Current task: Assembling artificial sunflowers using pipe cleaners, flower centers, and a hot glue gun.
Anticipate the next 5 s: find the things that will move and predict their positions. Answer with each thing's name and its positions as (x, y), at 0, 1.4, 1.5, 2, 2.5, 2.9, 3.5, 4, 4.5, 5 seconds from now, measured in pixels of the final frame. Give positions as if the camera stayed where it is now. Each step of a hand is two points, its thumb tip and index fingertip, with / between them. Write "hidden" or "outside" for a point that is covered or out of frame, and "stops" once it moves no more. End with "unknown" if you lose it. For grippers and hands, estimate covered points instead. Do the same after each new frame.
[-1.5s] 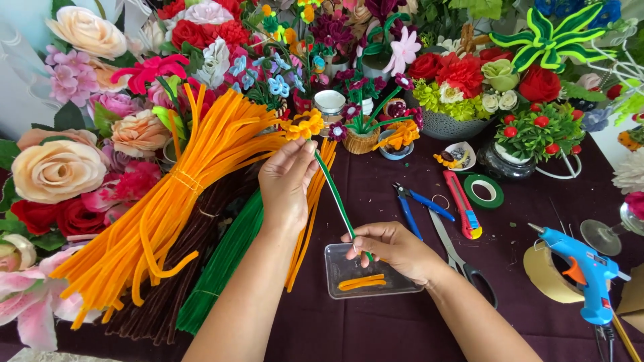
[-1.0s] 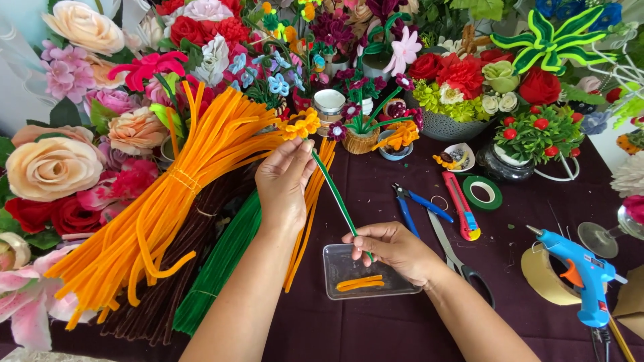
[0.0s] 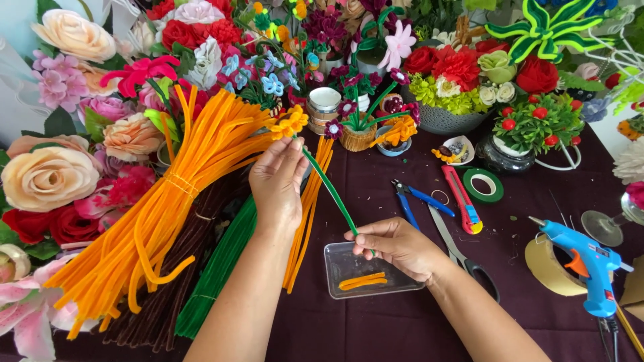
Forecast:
orange pipe-cleaner sunflower with green stem: (290, 125) (345, 149) (346, 148) (332, 139) (367, 110) (377, 123) (383, 117) stops
thin white floral wire: (333, 197) (364, 221) (364, 219) (353, 212) (367, 197) (371, 197) (378, 196) (383, 198) stops
left hand: (298, 145)/(293, 137) (353, 168)/(346, 157) (353, 169)/(346, 158) (338, 159)/(331, 150) (370, 129)/(362, 119) (378, 142)/(374, 133) (384, 139)/(382, 129) stops
right hand: (358, 242)/(346, 234) (366, 223)/(365, 209) (365, 225)/(364, 209) (389, 202)/(379, 196) (384, 135)/(378, 143) (369, 155)/(370, 146) (374, 158)/(380, 153) stops

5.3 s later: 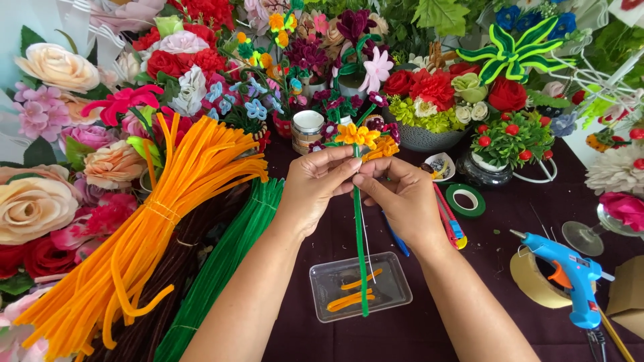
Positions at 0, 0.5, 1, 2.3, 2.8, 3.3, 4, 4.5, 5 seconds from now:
orange pipe-cleaner sunflower with green stem: (356, 137) (362, 140) (355, 132) (372, 144) (380, 148) (393, 138) (375, 144) (372, 146) (370, 146)
thin white floral wire: (363, 221) (367, 224) (358, 216) (362, 226) (362, 230) (352, 227) (347, 222) (328, 256) (342, 241)
left hand: (361, 162)/(358, 148) (365, 169)/(360, 152) (356, 161)/(353, 146) (366, 170)/(366, 155) (371, 175)/(371, 163) (369, 170)/(371, 156) (375, 168)/(375, 157) (373, 167)/(372, 156) (373, 162)/(372, 160)
right hand: (356, 178)/(361, 172) (355, 180)/(359, 173) (362, 176)/(356, 171) (370, 163)/(369, 164) (373, 162)/(375, 165) (390, 152)/(393, 158) (376, 158)/(378, 160) (377, 157)/(374, 159) (376, 157)/(372, 156)

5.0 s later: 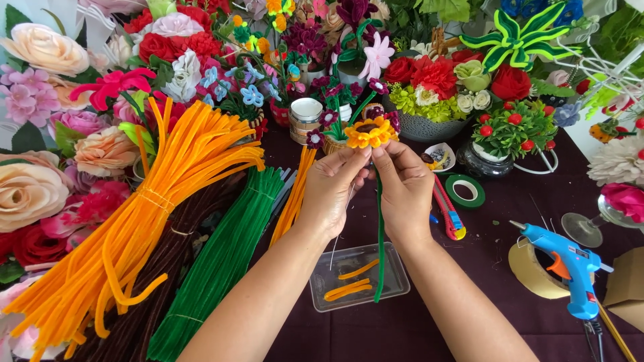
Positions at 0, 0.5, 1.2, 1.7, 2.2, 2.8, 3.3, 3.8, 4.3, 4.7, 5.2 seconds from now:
orange pipe-cleaner sunflower with green stem: (369, 134) (364, 133) (366, 135) (367, 131) (382, 123) (371, 131) (360, 129) (356, 129) (347, 126) (346, 124) (334, 117)
thin white floral wire: (339, 231) (334, 208) (311, 240) (322, 237) (344, 205) (353, 209) (369, 213) (370, 213) (371, 213) (358, 213) (360, 213)
left hand: (372, 151)/(371, 149) (365, 149)/(365, 149) (366, 154)/(363, 156) (367, 151)/(367, 149) (368, 152)/(369, 142) (365, 150)/(365, 142) (362, 146)/(360, 137) (360, 141)/(359, 138) (350, 141)/(351, 138) (346, 141)/(347, 137) (333, 134)/(335, 129)
right hand: (376, 146)/(371, 144) (367, 155)/(371, 143) (371, 152)/(371, 144) (370, 151)/(373, 140) (385, 147)/(390, 136) (368, 152)/(372, 143) (356, 159)/(362, 140) (355, 161)/(362, 144) (353, 167)/(360, 156) (347, 167)/(354, 153) (341, 171)/(345, 156)

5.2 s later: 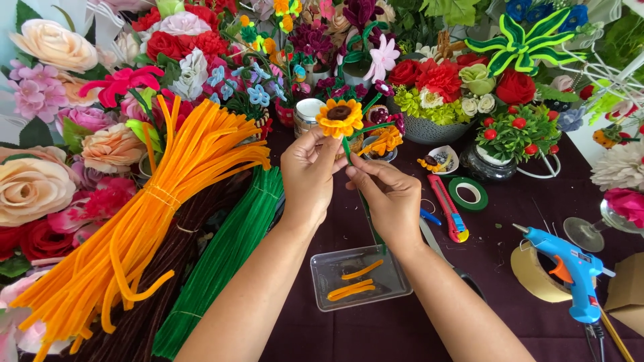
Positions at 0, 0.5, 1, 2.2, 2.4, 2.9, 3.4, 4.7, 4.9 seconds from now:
thin white floral wire: (365, 213) (354, 209) (344, 193) (358, 210) (356, 213) (360, 211) (355, 207) (369, 204) (370, 204)
left hand: (340, 135)/(341, 130) (335, 132)/(337, 125) (331, 127)/(332, 116) (346, 134)/(349, 132) (348, 135)/(356, 143) (358, 138)/(359, 129) (354, 138)/(358, 130) (343, 135)/(346, 128) (347, 137)/(349, 130)
right hand: (347, 171)/(350, 157) (341, 177)/(345, 161) (360, 162)/(361, 162) (347, 169)/(353, 161) (346, 172)/(348, 170) (348, 169)/(352, 169) (343, 170)/(349, 170) (357, 165)/(356, 154) (357, 166)/(358, 153)

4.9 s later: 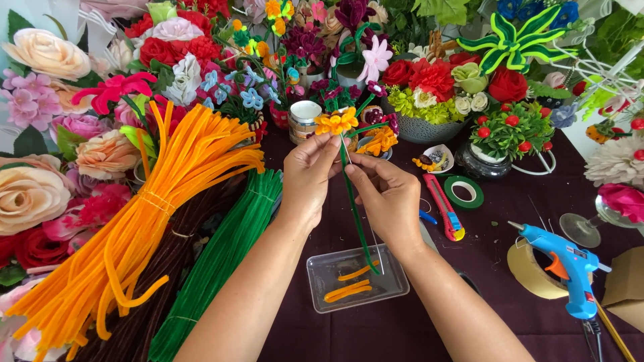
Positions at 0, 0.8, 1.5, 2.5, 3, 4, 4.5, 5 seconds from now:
orange pipe-cleaner sunflower with green stem: (336, 123) (344, 124) (343, 149) (331, 202) (328, 206) (330, 207) stops
thin white floral wire: (363, 205) (360, 201) (411, 214) (412, 140) (373, 138) (384, 141) (381, 140) (374, 138)
left hand: (339, 139)/(342, 131) (348, 145)/(345, 132) (347, 162)/(348, 115) (328, 197)/(331, 191) (327, 197)/(333, 199) (327, 202)/(333, 200) (328, 202)/(335, 196) (339, 204)/(340, 199)
right hand: (350, 167)/(351, 155) (356, 164)/(353, 161) (367, 164)/(366, 160) (360, 173)/(359, 193) (343, 179)/(348, 199) (353, 178)/(351, 199) (347, 180)/(347, 194) (347, 180)/(349, 196)

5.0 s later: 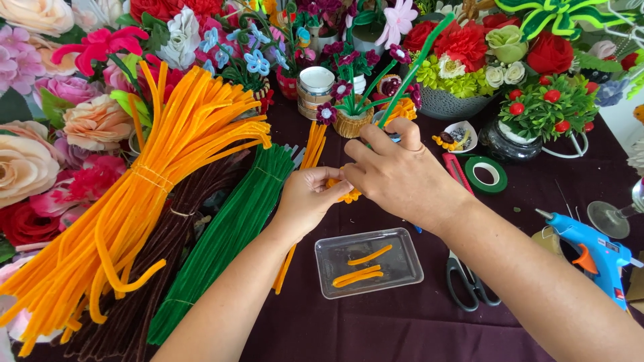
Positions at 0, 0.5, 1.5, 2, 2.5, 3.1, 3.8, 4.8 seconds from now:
orange pipe-cleaner sunflower with green stem: (346, 190) (346, 186) (344, 185) (337, 174) (338, 176) (353, 192) (361, 190) (356, 182)
thin white floral wire: (399, 113) (404, 107) (401, 111) (429, 124) (444, 119) (389, 213) (352, 220) (361, 238)
blue hot glue gun: (596, 250) (596, 250) (596, 250) (596, 250) (596, 250) (596, 250) (598, 248) (465, 223)
left hand: (353, 185)/(354, 179) (344, 181)/(350, 170) (344, 179)/(347, 168) (335, 175)/(339, 163) (332, 178)/(339, 165) (354, 170)/(361, 172) (360, 174)/(369, 173) (379, 200)/(391, 198)
right hand: (364, 160)/(366, 177) (370, 155)/(368, 174) (361, 157)/(366, 173) (370, 149)/(371, 174) (381, 145)/(383, 171) (385, 196)/(386, 186) (589, 269)/(627, 285) (457, 251)/(470, 217)

